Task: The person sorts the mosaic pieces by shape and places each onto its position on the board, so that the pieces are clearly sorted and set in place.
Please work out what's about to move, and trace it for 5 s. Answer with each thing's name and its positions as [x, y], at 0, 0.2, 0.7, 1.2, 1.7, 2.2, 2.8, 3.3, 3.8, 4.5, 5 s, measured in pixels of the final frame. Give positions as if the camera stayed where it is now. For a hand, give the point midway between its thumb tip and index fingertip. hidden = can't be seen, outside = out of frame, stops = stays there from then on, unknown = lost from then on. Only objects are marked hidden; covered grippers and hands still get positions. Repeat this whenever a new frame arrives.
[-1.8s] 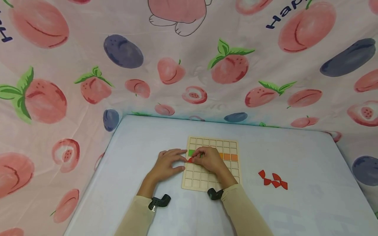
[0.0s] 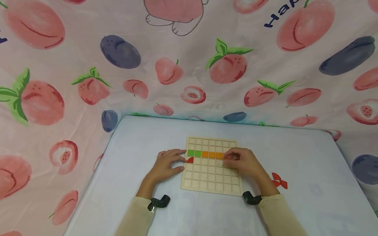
red quarter-circle mosaic piece: [261, 174] [261, 174] [261, 174] [261, 173] [260, 172] [249, 164] [225, 158] [212, 157] [201, 157] [198, 159] [197, 161]
right hand: [224, 160] [234, 161] [255, 166] [262, 173] [260, 172] [249, 165] [226, 157] [212, 157] [203, 155] [200, 156] [199, 158]

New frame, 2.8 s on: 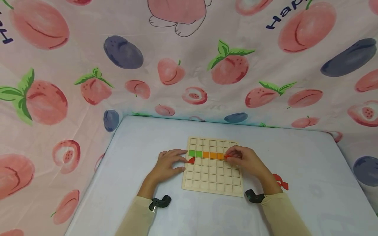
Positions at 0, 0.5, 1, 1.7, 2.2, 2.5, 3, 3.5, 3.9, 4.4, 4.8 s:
red quarter-circle mosaic piece: [226, 158] [213, 157] [202, 157] [199, 160] stops
right hand: [227, 157] [214, 157] [204, 155] [201, 156] [200, 159] [201, 159] [201, 160] [201, 161] [203, 161] [222, 159] [243, 164]

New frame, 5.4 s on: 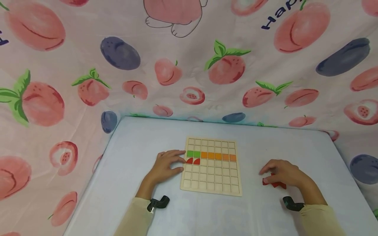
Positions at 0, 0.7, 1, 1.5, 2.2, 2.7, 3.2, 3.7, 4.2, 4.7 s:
red quarter-circle mosaic piece: [265, 182] [262, 178] [261, 174] [253, 165] [234, 162] [220, 163] [209, 161] [204, 161] stops
right hand: [262, 177] [263, 177] [262, 175] [252, 165] [232, 160] [221, 162] [213, 160] [207, 159] stops

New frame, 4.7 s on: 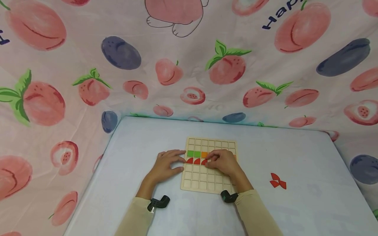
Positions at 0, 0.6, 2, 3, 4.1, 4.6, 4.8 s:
red quarter-circle mosaic piece: [275, 184] [275, 184] [275, 184] [275, 184] [268, 173] stops
right hand: [207, 162] [207, 162] [239, 163] [274, 179] [268, 175] stops

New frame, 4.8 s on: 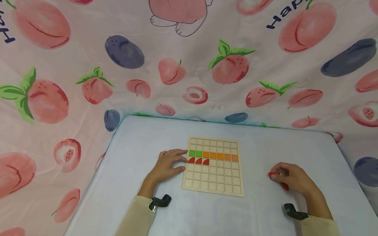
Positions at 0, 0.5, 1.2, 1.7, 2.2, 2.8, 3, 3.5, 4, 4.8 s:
red quarter-circle mosaic piece: [271, 174] [262, 168] [246, 161] [234, 159] [223, 159] [219, 159] [219, 158] [216, 159] [214, 161] [214, 162]
right hand: [271, 174] [261, 167] [246, 160] [236, 157] [225, 158] [221, 157] [222, 156] [218, 157] [216, 159] [216, 160]

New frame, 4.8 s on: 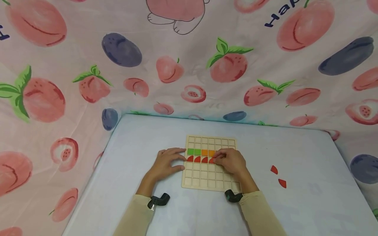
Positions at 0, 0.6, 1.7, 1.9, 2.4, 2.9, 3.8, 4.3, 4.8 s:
right hand: [214, 158] [215, 159] [221, 160] [229, 160] [256, 163] [273, 169] stops

